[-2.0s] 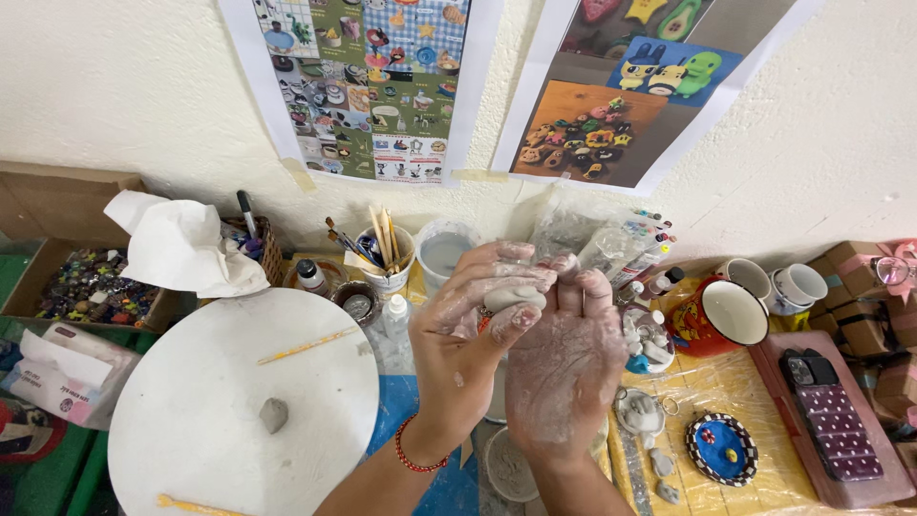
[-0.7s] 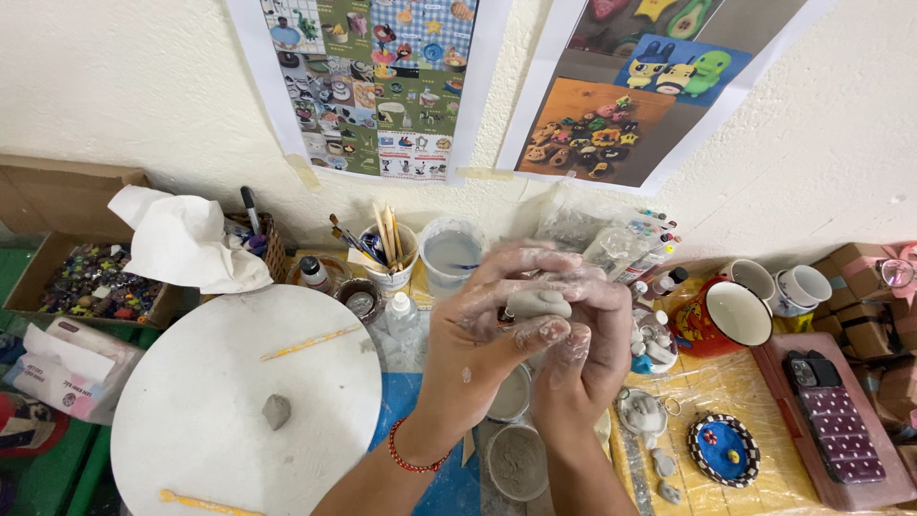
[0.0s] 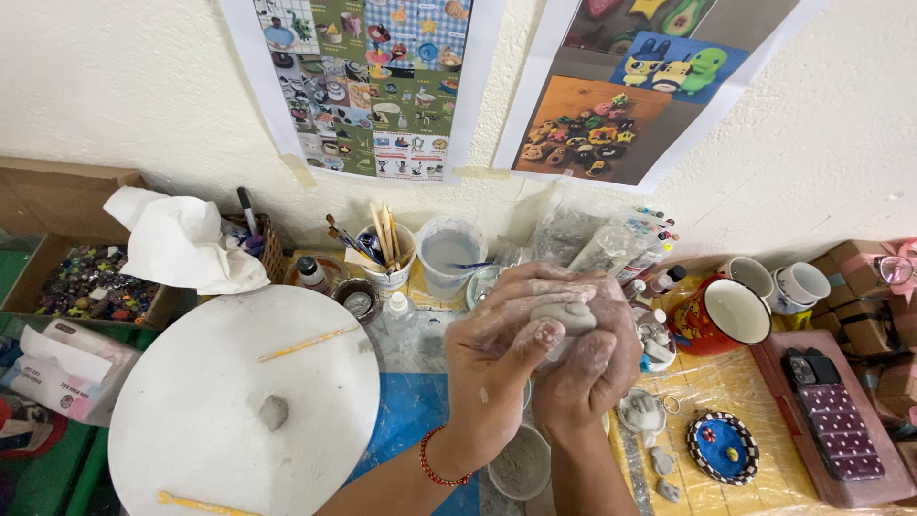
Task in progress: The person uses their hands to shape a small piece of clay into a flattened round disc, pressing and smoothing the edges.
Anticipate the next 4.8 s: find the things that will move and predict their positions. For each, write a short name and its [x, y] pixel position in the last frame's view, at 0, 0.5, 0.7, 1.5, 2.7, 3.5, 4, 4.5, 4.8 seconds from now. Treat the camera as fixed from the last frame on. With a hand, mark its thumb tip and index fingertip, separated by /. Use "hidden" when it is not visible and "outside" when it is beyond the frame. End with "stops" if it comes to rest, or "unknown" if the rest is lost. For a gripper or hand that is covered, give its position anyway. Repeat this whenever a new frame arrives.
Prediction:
flattened grey clay disc: [563, 317] [548, 313] [548, 308] [565, 260] [534, 298] [544, 300] [544, 298] [530, 289] [438, 315]
rough grey clay lump: [272, 413] [272, 413] [272, 413] [272, 413] [272, 413] [272, 413] [272, 413] [272, 413] [254, 422]
left hand: [560, 330]/[578, 317] [546, 319]/[550, 296] [553, 326]/[550, 282] [547, 310]/[530, 243] [536, 332]/[537, 268] [541, 333]/[546, 281] [539, 332]/[539, 274] [505, 355]/[495, 251] [300, 433]/[218, 359]
right hand: [602, 341]/[561, 307] [575, 337]/[565, 296] [567, 328]/[568, 302] [578, 285]/[549, 253] [588, 307]/[582, 286] [579, 318]/[581, 297] [602, 328]/[579, 263] [529, 310]/[521, 292] [443, 338]/[432, 316]

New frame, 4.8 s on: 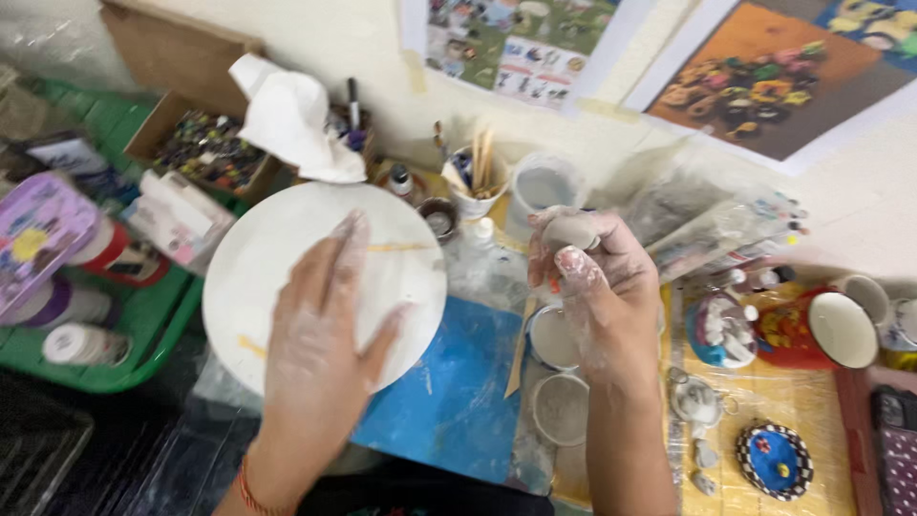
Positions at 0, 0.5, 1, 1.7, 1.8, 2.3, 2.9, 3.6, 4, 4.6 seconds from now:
flattened grey clay disc: [570, 234] [475, 263] [428, 295] [414, 311] [408, 315] [393, 370] [395, 346] stops
rough grey clay lump: [362, 292] [329, 302] hidden hidden hidden [334, 311] [344, 311] [354, 310] stops
tiny bit of grey clay: hidden hidden hidden hidden hidden hidden hidden [457, 309] [509, 290] hidden
left hand: [404, 314]/[354, 222] [343, 318]/[322, 283] [340, 312]/[333, 301] [332, 313]/[329, 304] [332, 312]/[327, 304] [324, 307]/[320, 300] [334, 314]/[357, 304] [451, 319]/[456, 311] [495, 302]/[512, 289] [328, 306]/[336, 296]
right hand: [570, 258]/[558, 237] [460, 286]/[454, 275] [413, 324]/[419, 288] [401, 336]/[406, 306] [401, 340]/[404, 309] [387, 387]/[389, 366] [381, 345]/[378, 321] [469, 319]/[467, 298] [521, 297]/[526, 275] [388, 310]/[379, 287]

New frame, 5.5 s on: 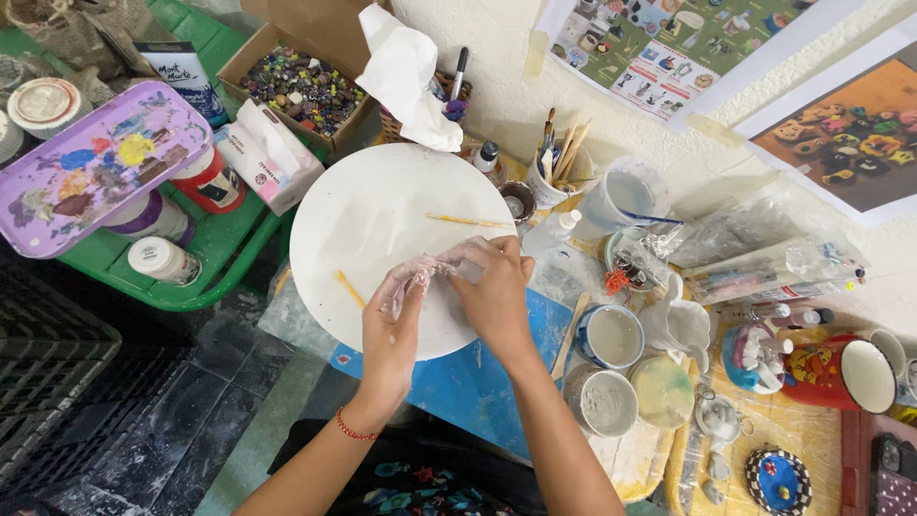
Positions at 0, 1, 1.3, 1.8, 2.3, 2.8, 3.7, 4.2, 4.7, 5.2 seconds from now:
tiny bit of grey clay: hidden hidden hidden hidden hidden [910, 316] [914, 327] outside [916, 354] [911, 381]
left hand: [424, 279]/[433, 269] [582, 341]/[584, 334] [629, 351]/[631, 342] [621, 348]/[619, 338] [686, 335]/[687, 327] [872, 307]/[875, 311] [893, 336]/[887, 341] [895, 352]/[898, 335] [896, 360]/[902, 327] [889, 388]/outside
right hand: [448, 276]/[444, 261] [655, 350]/[656, 333] [660, 360]/[664, 346] [664, 372]/[670, 360] [711, 362]/[722, 352] [909, 337]/outside [895, 332]/outside [905, 351]/outside [899, 357]/outside [868, 383]/[879, 382]

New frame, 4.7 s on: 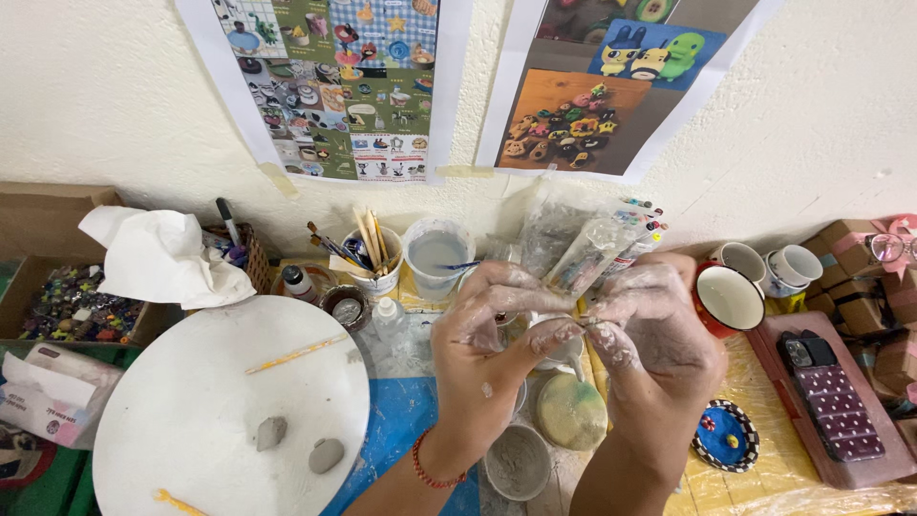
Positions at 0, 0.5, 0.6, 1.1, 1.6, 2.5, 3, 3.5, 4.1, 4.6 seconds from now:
tiny bit of grey clay: [585, 320] [587, 350] [584, 350] [584, 371] [589, 344] [598, 325] [583, 341] [573, 365] [571, 370] [564, 365]
left hand: [572, 335]/[561, 305] [566, 372]/[562, 340] [562, 369]/[558, 341] [567, 374]/[564, 348] [564, 351]/[566, 329] [543, 371]/[574, 325] [568, 374]/[572, 329] [564, 389]/[569, 341] [552, 388]/[552, 356] [550, 378]/[544, 351]
right hand: [582, 325]/[597, 317] [575, 360]/[583, 354] [574, 362]/[584, 356] [574, 381]/[583, 366] [591, 357]/[588, 340] [596, 331]/[603, 325] [582, 352]/[578, 337] [572, 370]/[568, 356] [575, 378]/[569, 359] [580, 369]/[563, 349]

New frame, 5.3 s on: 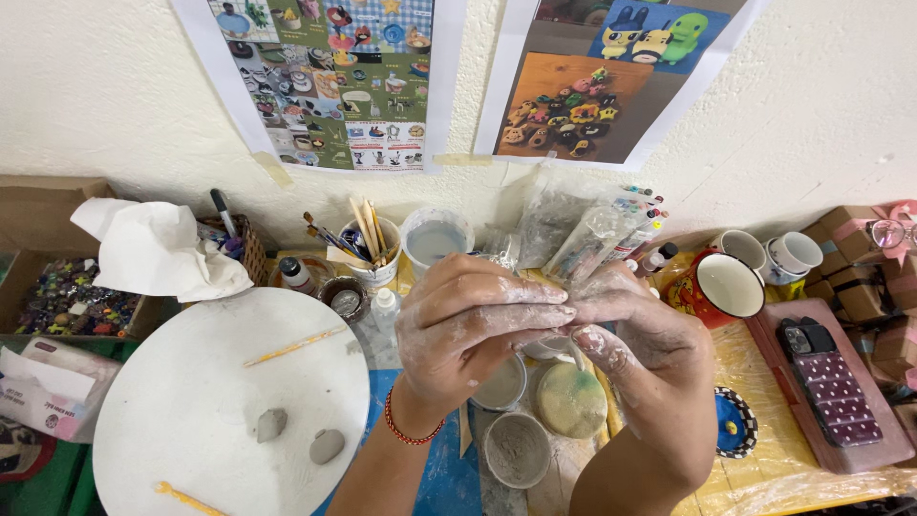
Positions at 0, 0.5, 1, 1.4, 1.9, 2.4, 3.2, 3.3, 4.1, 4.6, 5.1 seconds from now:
tiny bit of grey clay: [569, 328] [576, 326] [576, 322] hidden hidden hidden hidden hidden [584, 358] [587, 337] [602, 322]
left hand: [550, 338]/[554, 312] [548, 337]/[555, 313] [563, 336]/[565, 299] [567, 337]/[552, 252] [530, 300]/[503, 248] [526, 298]/[501, 244] [579, 356]/[553, 304] [572, 353]/[552, 311] [562, 383]/[555, 353] [563, 352]/[562, 337] [573, 337]/[580, 320]
right hand: [575, 337]/[567, 317] [577, 338]/[562, 316] [581, 337]/[574, 314] [602, 291]/[607, 281] [508, 381]/[517, 359] [510, 388]/[523, 365] [624, 323]/[608, 301] [616, 329]/[593, 324] [598, 365]/[593, 361] [624, 342]/[605, 327] [626, 334]/[593, 298]

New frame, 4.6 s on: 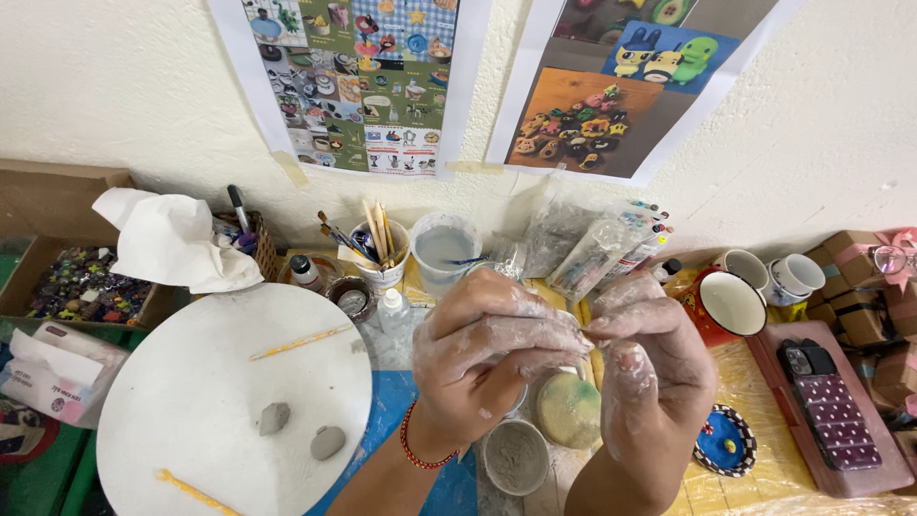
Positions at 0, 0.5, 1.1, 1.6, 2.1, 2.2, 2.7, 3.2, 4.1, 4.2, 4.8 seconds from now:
tiny bit of grey clay: [592, 341] [606, 327] [605, 339] [591, 324] [609, 316] [608, 318] [602, 324] [600, 314] [599, 308] [589, 318] [577, 307]
left hand: [568, 353]/[567, 338] [578, 340]/[585, 324] [590, 361]/[588, 334] [576, 330]/[573, 318] [580, 337]/[584, 308] [584, 340]/[584, 314] [580, 345]/[583, 309] [547, 310]/[564, 301] [579, 342]/[577, 292] [577, 340]/[574, 299] [561, 311]/[562, 292]
right hand: [627, 347]/[609, 333] [630, 340]/[598, 305] [622, 348]/[597, 327] [632, 336]/[591, 317] [626, 322]/[593, 314] [627, 324]/[591, 318] [615, 341]/[590, 317] [601, 320]/[576, 309] [616, 309]/[598, 319] [605, 315]/[590, 319] [599, 317]/[568, 310]

